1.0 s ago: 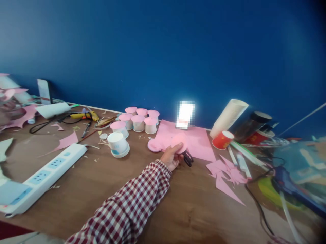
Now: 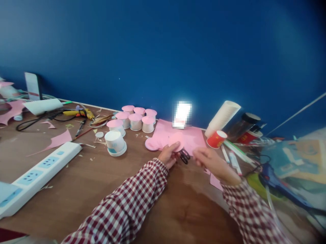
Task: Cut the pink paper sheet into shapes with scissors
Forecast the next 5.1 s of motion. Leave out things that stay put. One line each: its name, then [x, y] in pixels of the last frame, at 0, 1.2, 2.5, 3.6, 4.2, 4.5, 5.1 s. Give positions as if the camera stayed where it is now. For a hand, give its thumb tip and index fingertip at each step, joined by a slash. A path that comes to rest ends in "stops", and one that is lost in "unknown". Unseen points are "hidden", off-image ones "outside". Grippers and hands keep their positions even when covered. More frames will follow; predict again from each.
black-handled scissors: [183, 155] [193, 148] [197, 148] [190, 151] [190, 151] [190, 152] [192, 151]
round pink paper piece: [176, 143] [180, 145] [184, 147] [179, 145] [177, 144] stops
left hand: [180, 142]/[180, 143] [182, 145]/[181, 143] [189, 150]/[187, 146] [183, 145]/[181, 144] stops
right hand: [195, 152]/[194, 158] [188, 154]/[189, 146] [188, 152]/[191, 146] [183, 157]/[185, 147] [182, 157]/[185, 148] [183, 157]/[185, 148] [186, 155]/[187, 147]

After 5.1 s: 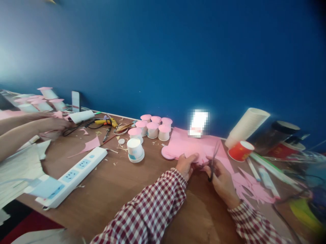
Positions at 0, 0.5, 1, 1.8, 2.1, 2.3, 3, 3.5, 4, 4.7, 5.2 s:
black-handled scissors: [213, 162] [212, 162] [209, 163] [208, 163] [206, 165] stops
right hand: [206, 166]/[206, 158] [204, 167]/[205, 159] [203, 167]/[204, 159] [203, 168]/[202, 160] [203, 169]/[200, 162] stops

